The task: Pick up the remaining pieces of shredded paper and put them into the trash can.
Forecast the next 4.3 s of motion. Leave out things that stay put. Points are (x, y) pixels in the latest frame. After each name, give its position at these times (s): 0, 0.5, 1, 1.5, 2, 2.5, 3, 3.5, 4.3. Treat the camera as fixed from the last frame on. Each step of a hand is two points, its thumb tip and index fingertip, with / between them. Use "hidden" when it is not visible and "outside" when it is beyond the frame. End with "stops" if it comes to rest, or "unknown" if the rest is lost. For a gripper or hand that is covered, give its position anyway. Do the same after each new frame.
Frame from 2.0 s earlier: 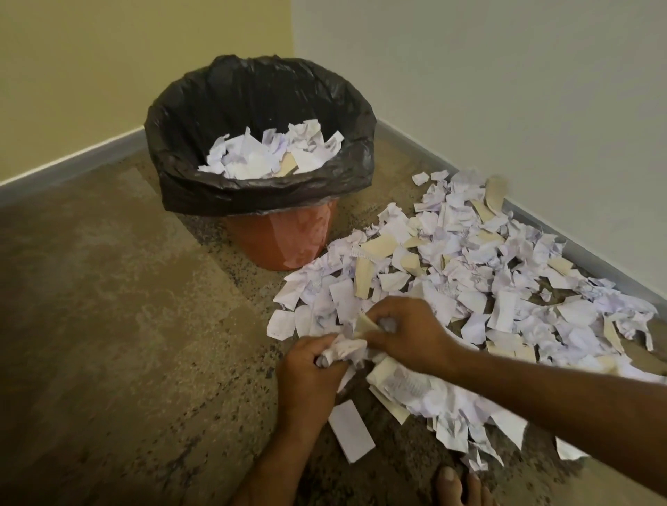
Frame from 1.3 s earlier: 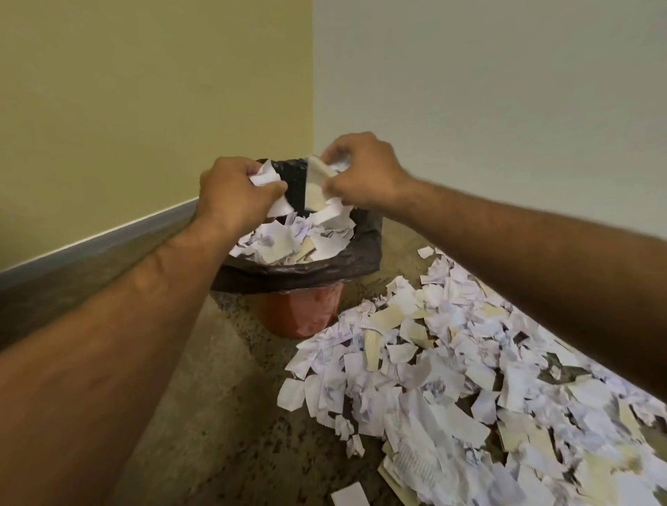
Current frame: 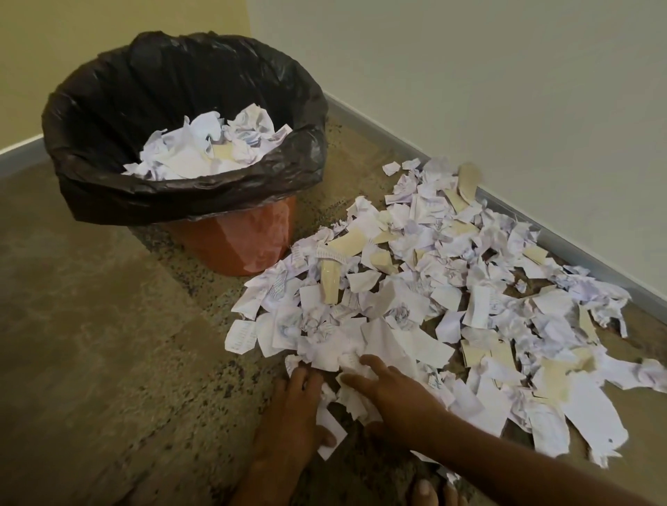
handful of white paper scraps: (327, 428) (330, 427) (305, 408) (72, 87) hidden hidden hidden hidden hidden
handful of white and cream paper scraps: (361, 394) (357, 381) (377, 353) (353, 71) (180, 91) (195, 126) stops
handful of white paper scraps: hidden hidden hidden (250, 328) (250, 328) (250, 328) (250, 328) (268, 324) (254, 310)
handful of white paper scraps: hidden hidden hidden (314, 340) (314, 340) (314, 340) (314, 340) (310, 327) (326, 285)
left hand: (338, 436)/(326, 377) (326, 417)/(327, 424) (321, 400)/(313, 396) (212, 147)/(179, 135) (159, 125)/(123, 75) (208, 122)/(193, 110) (305, 378)/(270, 300) (291, 344)/(287, 317) (261, 318)/(264, 307)
right hand: (364, 425)/(337, 369) (378, 441)/(355, 382) (389, 342)/(367, 333) (372, 89)/(357, 48) (187, 104)/(172, 30) (234, 85)/(246, 92) (336, 375)/(299, 312) (325, 346)/(305, 328) (358, 285)/(335, 273)

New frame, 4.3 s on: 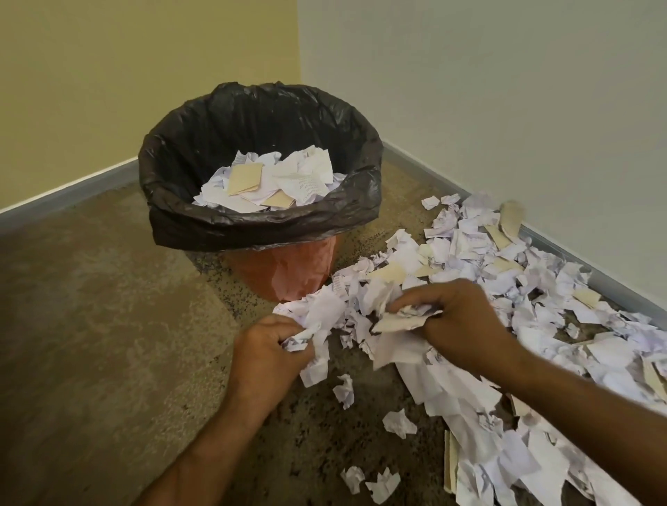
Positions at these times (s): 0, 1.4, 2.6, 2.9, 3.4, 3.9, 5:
handful of white paper scraps: hidden (301, 346) (299, 348) (302, 320) (195, 73) (247, 134) hidden
handful of white paper scraps: hidden (349, 308) (353, 307) (369, 278) (312, 31) hidden hidden
left hand: (308, 348)/(313, 337) (319, 383)/(288, 303) (300, 355)/(299, 350) (299, 333)/(292, 333) (217, 100)/(186, 82) (256, 133)/(229, 71) (325, 342)/(321, 332)
right hand: (409, 322)/(389, 309) (348, 330)/(333, 291) (356, 310)/(343, 310) (389, 289)/(371, 283) (325, 63)/(307, 31) (317, 125)/(286, 107) (355, 421)/(367, 420)

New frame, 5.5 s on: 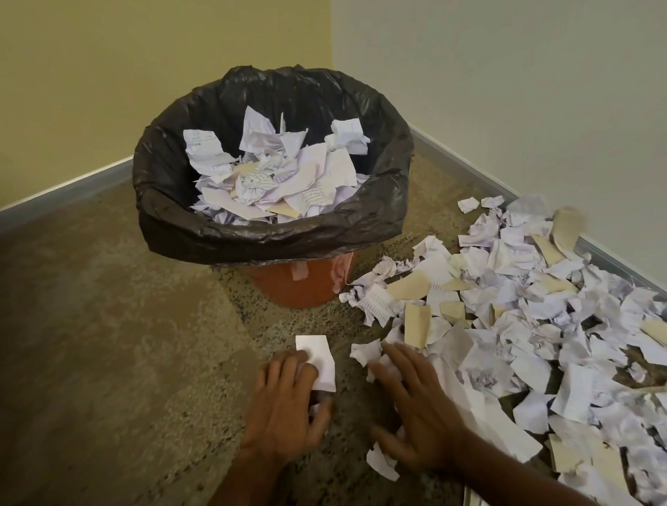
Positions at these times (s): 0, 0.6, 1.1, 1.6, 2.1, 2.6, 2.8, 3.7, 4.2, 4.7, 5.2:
handful of white paper scraps: (315, 365) (321, 345) (304, 349) (234, 151) (267, 151) hidden hidden hidden hidden hidden hidden
handful of crumpled white paper scraps: (386, 391) (387, 355) (392, 324) (425, 93) (299, 167) hidden hidden hidden hidden hidden hidden
left hand: (334, 403)/(318, 371) (326, 365)/(313, 349) (305, 350)/(303, 332) (250, 107)/(241, 139) (284, 122)/(226, 116) (134, 237)/(112, 226) (241, 361)/(196, 296) (258, 376)/(214, 303) (262, 376)/(216, 302) (269, 379)/(228, 318) outside/(477, 419)
right hand: (368, 435)/(366, 363) (354, 371)/(351, 343) (380, 321)/(374, 324) (390, 1)/(386, 14) (296, 109)/(293, 103) (278, 148)/(276, 96) (245, 189)/(236, 126) unknown

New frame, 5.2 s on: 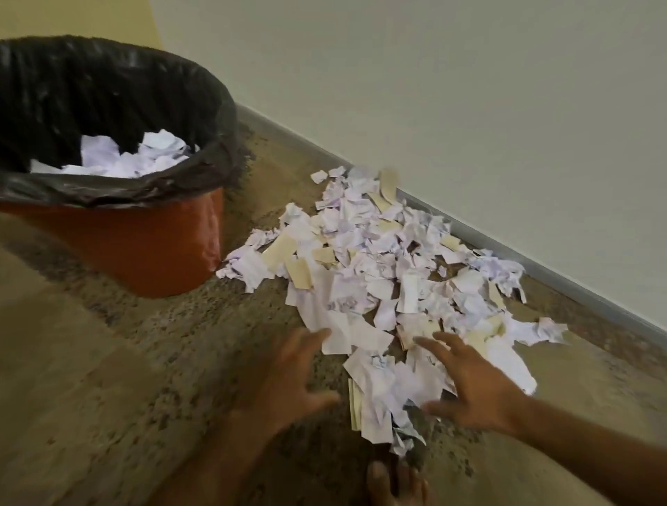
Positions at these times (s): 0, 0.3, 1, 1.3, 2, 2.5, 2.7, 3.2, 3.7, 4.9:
handful of white and cream paper scraps: (375, 396) (375, 396) (368, 388) (348, 365) (136, 131) (69, 132) stops
handful of crumpled white paper scraps: (419, 378) (419, 378) (406, 374) (421, 352) (271, 45) (152, 124) stops
handful of white and cream paper scraps: hidden hidden hidden hidden hidden hidden (297, 292) (297, 292) (298, 298) (268, 234)
handful of white and cream paper scraps: hidden hidden hidden hidden hidden hidden hidden (346, 300) (331, 295) (345, 172)
left hand: (350, 401)/(339, 323) (411, 436)/(391, 345) (379, 400)/(376, 365) (363, 388)/(357, 342) (171, 143)/(119, 56) (76, 83)/outside (205, 101)/(192, 23) (316, 364)/(309, 277) (304, 342)/(306, 280) (259, 230)/(259, 207)
right hand: (415, 415)/(410, 336) (394, 430)/(395, 351) (411, 377)/(389, 354) (433, 351)/(414, 339) (249, 47)/(239, 14) (144, 25)/outside (284, 122)/(275, 88) (337, 339)/(343, 282) (317, 325)/(318, 290) (332, 171)/(336, 161)

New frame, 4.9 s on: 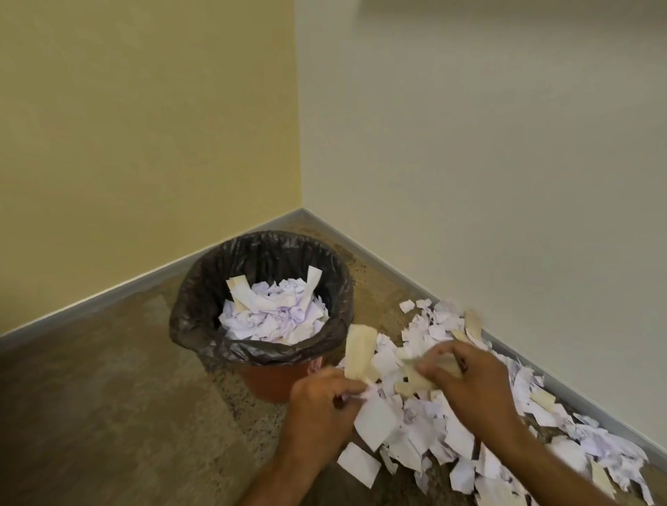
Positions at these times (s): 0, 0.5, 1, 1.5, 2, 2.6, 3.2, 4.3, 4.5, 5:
handful of white and cream paper scraps: (365, 386) (243, 257) (265, 308) (265, 308) (265, 308) (265, 308) (265, 308) hidden hidden hidden
handful of white and cream paper scraps: (429, 371) (296, 251) hidden hidden hidden hidden hidden hidden hidden hidden
handful of white paper scraps: hidden hidden hidden (386, 424) (389, 426) (385, 430) (380, 339) hidden hidden hidden
handful of crumpled white paper scraps: hidden hidden hidden (413, 420) (407, 430) (419, 422) (414, 293) hidden hidden hidden
small bunch of crumpled paper scraps: hidden hidden hidden hidden hidden hidden (333, 465) (333, 465) (333, 465) (353, 437)
small bunch of crumpled paper scraps: hidden hidden hidden hidden hidden hidden (393, 471) (393, 471) (393, 471) (422, 482)
left hand: (362, 399)/(366, 384) (251, 267)/(244, 247) (385, 371)/(386, 342) (410, 476)/(363, 400) (410, 449)/(386, 405) (387, 438)/(380, 428) (391, 350)/(378, 346) (364, 401)/(361, 372) (353, 478)/(346, 425) (357, 438)/(356, 434)
right hand: (420, 367)/(424, 366) (288, 267)/(287, 236) (395, 348)/(400, 332) (404, 444)/(406, 385) (395, 444)/(396, 410) (419, 421)/(415, 416) (401, 307)/(411, 284) (395, 411)/(399, 387) (378, 477)/(380, 436) (425, 485)/(414, 483)

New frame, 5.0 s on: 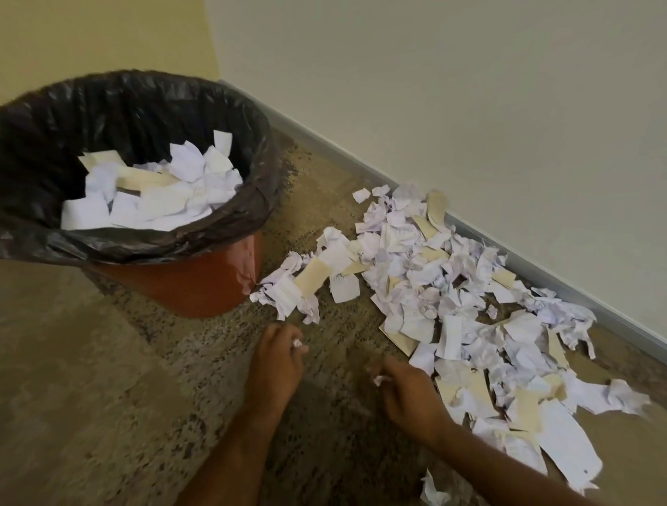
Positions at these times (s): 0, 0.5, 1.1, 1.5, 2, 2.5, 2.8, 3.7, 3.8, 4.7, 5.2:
small bunch of crumpled paper scraps: (297, 343) (317, 315) (303, 318) (164, 124) (167, 145) hidden hidden hidden hidden hidden hidden
small bunch of crumpled paper scraps: (380, 381) (410, 496) (422, 428) (268, 8) hidden hidden hidden hidden hidden hidden hidden
handful of white paper scraps: hidden hidden (286, 286) (286, 286) (286, 286) (286, 286) (286, 286) (319, 252) (333, 222) (102, 150) (102, 150)
handful of white and cream paper scraps: (318, 271) (318, 271) (318, 271) (318, 271) (318, 271) (318, 271) (318, 271) (333, 228) (353, 185) (171, 165) (171, 165)
left hand: (305, 342)/(304, 338) (322, 319)/(318, 309) (318, 315)/(314, 305) (186, 114)/(180, 99) (118, 111)/(86, 75) (321, 289)/(305, 235) (312, 310)/(283, 248) (323, 252)/(326, 239) (340, 225)/(339, 210) (141, 100)/(80, 44) (338, 290)/(315, 222)
right hand: (384, 379)/(372, 379) outside (409, 419)/(411, 430) (273, 82)/(278, 58) (203, 98)/(157, 82) (340, 273)/(312, 234) (344, 300)/(285, 259) (345, 228)/(324, 214) (352, 199)/(336, 176) (207, 112)/(152, 31) (385, 249)/(369, 196)

